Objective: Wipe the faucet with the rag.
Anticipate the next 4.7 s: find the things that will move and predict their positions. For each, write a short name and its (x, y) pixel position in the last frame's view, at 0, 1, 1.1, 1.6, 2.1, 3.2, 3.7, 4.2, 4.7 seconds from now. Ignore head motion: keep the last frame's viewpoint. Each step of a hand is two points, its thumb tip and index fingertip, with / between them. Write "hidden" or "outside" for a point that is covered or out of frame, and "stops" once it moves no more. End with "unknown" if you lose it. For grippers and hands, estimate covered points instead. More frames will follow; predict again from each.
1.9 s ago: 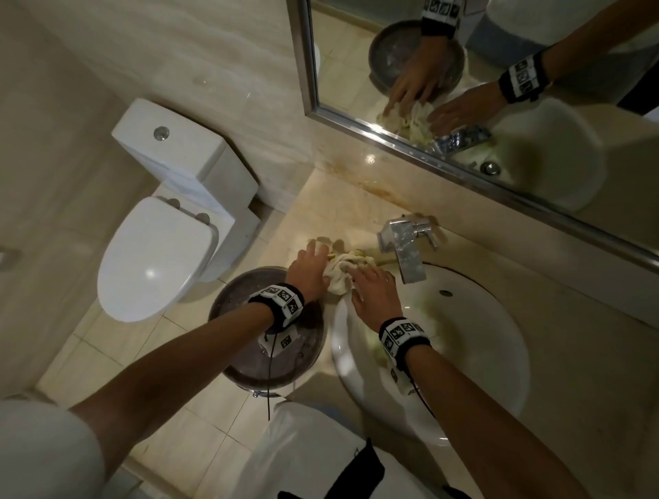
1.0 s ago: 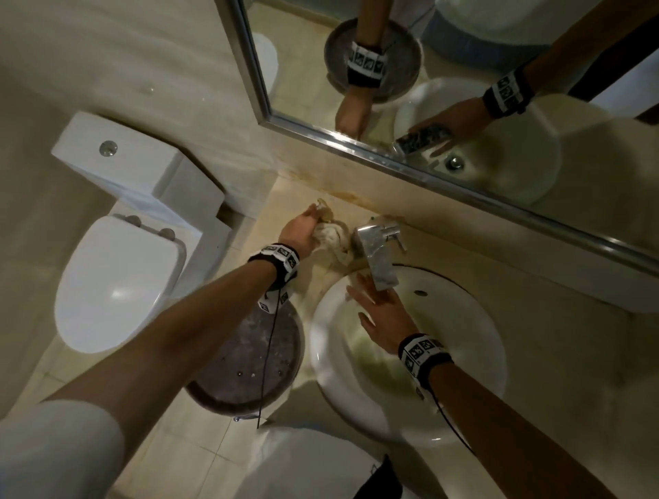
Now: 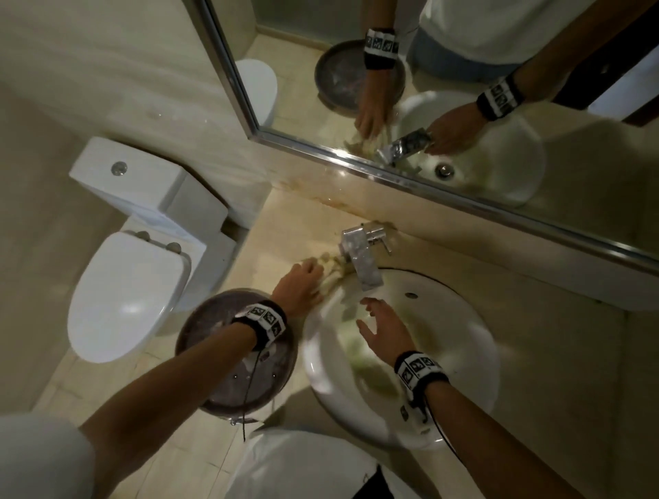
pale yellow rag: (327, 272) (433, 259) (427, 254) (399, 239) (378, 230) (377, 227) (359, 221) (344, 222) (316, 239)
left hand: (320, 294)/(318, 276) (327, 304)/(352, 280) (319, 307)/(346, 283) (311, 316)/(341, 287) (307, 312)/(341, 286) (361, 222)/(370, 214) (346, 229)/(346, 223) (331, 217)/(342, 206) (279, 254)/(300, 242)
right hand: (359, 322)/(361, 301) (438, 269)/(448, 256) (418, 279)/(425, 255) (395, 264)/(397, 230) (380, 251)/(381, 223) (391, 270)/(385, 237) (377, 252)/(380, 228) (379, 254)/(381, 230) (382, 275)/(380, 242)

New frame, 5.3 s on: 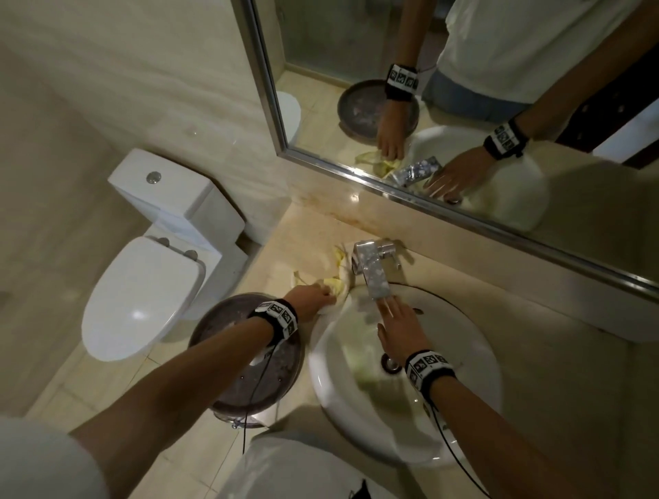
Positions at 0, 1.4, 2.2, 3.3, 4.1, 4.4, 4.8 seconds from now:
pale yellow rag: (335, 283) (392, 375) (404, 373) (407, 346) (341, 322) (314, 311) (320, 284)
left hand: (313, 305)/(329, 299) (363, 383)/(387, 376) (405, 361)/(408, 372) (401, 354)/(400, 343) (337, 337)/(327, 315) (316, 324)/(307, 309) (323, 298)/(317, 281)
right hand: (378, 329)/(381, 299) (390, 394)/(392, 375) (397, 388)/(403, 370) (394, 367)/(410, 344) (328, 340)/(344, 323) (315, 330)/(319, 307) (330, 296)/(328, 280)

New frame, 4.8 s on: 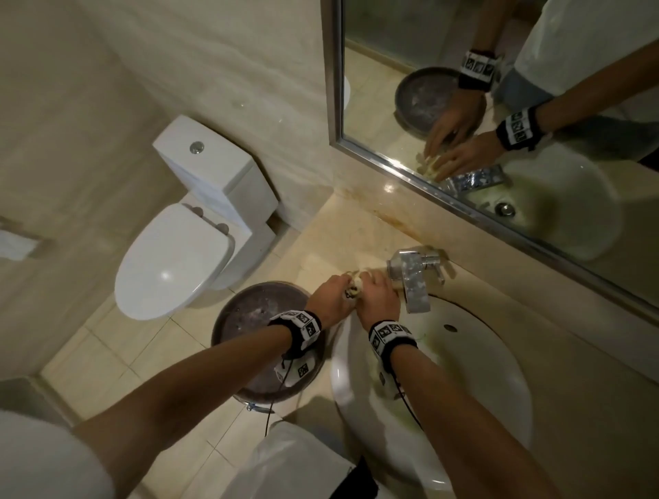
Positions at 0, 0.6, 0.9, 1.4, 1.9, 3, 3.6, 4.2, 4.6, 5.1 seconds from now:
pale yellow rag: (354, 286) (371, 315) (404, 335) (518, 334) (451, 277) (449, 279) (440, 275) (426, 253) (411, 242) (379, 227)
left hand: (356, 301)/(351, 282) (347, 314)/(363, 316) (354, 324)/(374, 314) (358, 322)/(374, 307) (348, 321)/(380, 300) (345, 312)/(375, 300) (380, 238)/(392, 234) (414, 246)/(409, 241) (396, 239)/(395, 230) (365, 217)/(371, 205)
right hand: (363, 300)/(362, 282) (377, 334)/(373, 309) (413, 359)/(407, 336) (523, 352)/(535, 337) (464, 286)/(463, 271) (448, 301)/(449, 270) (443, 286)/(446, 258) (429, 288)/(435, 243) (435, 287)/(435, 250) (440, 284)/(439, 256)

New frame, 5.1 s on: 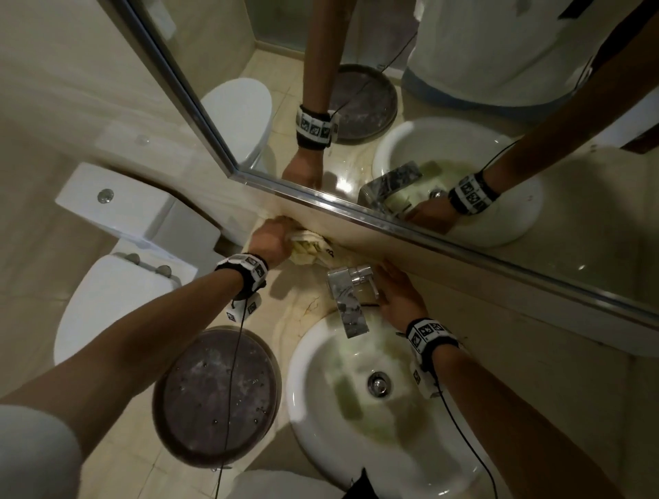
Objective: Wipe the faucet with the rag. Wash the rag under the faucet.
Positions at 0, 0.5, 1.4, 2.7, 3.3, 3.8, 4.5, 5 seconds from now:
pale yellow rag: (308, 247) (306, 248) (310, 278) (383, 409) (425, 439) (476, 474) outside (520, 460)
left hand: (291, 241)/(296, 225) (321, 257)/(330, 243) (299, 290)/(296, 270) (367, 396)/(385, 392) (417, 421)/(426, 418) (468, 449)/(465, 443) (500, 459)/(486, 455) (524, 497)/(475, 441)
right hand: (380, 293)/(375, 265) (380, 296)/(375, 269) (378, 320)/(375, 295) (370, 421)/(384, 386) (444, 443)/(443, 436) (511, 455)/(504, 442) (553, 484)/(544, 494) (632, 493)/(625, 492)

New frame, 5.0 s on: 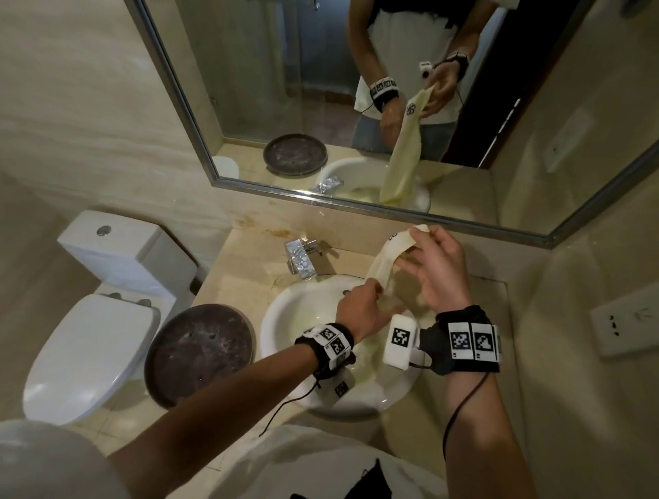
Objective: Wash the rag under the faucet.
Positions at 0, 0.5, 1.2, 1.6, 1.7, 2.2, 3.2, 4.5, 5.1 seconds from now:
pale yellow rag: (387, 265) (376, 278) (355, 273) (351, 312) (350, 315) (346, 291) (360, 288) (364, 282) (361, 287)
left hand: (405, 306)/(380, 294) (332, 269)/(335, 268) (315, 239)/(311, 248) (347, 261)/(340, 275) (348, 266)/(348, 274) (338, 264)/(345, 267) (346, 291)/(343, 283) (340, 254)/(345, 247) (344, 280)/(360, 274)
right hand: (413, 231)/(412, 234) (399, 245)/(411, 235) (398, 252)/(407, 255) (370, 260)/(376, 260) (364, 265)/(366, 260) (355, 271)/(353, 262) (376, 250)/(368, 254) (405, 250)/(398, 260) (379, 249)/(372, 256)

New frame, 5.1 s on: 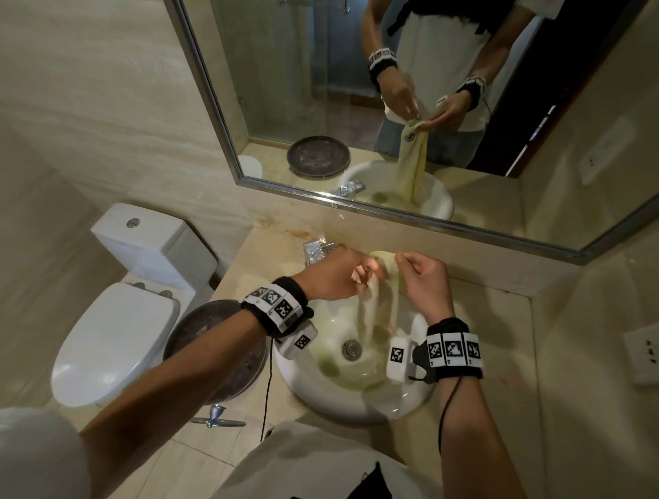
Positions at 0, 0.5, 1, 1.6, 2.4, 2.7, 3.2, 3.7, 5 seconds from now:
pale yellow rag: (379, 293) (367, 299) (366, 295) (376, 282) (401, 268) (395, 284) (385, 292) (377, 302) (370, 310)
left hand: (362, 285)/(379, 280) (383, 262)/(380, 259) (381, 264)/(377, 258) (385, 302)/(384, 276) (362, 311)/(373, 297) (357, 316)/(366, 316) (339, 322)/(341, 320) (341, 305)/(336, 290) (369, 342)/(373, 330)
right hand: (399, 256)/(392, 263) (388, 260)/(380, 258) (388, 256)/(378, 267) (385, 253)/(385, 248) (437, 236)/(436, 230) (438, 248)/(435, 241) (430, 257)/(427, 262) (407, 260)/(407, 263) (369, 264)/(381, 290)

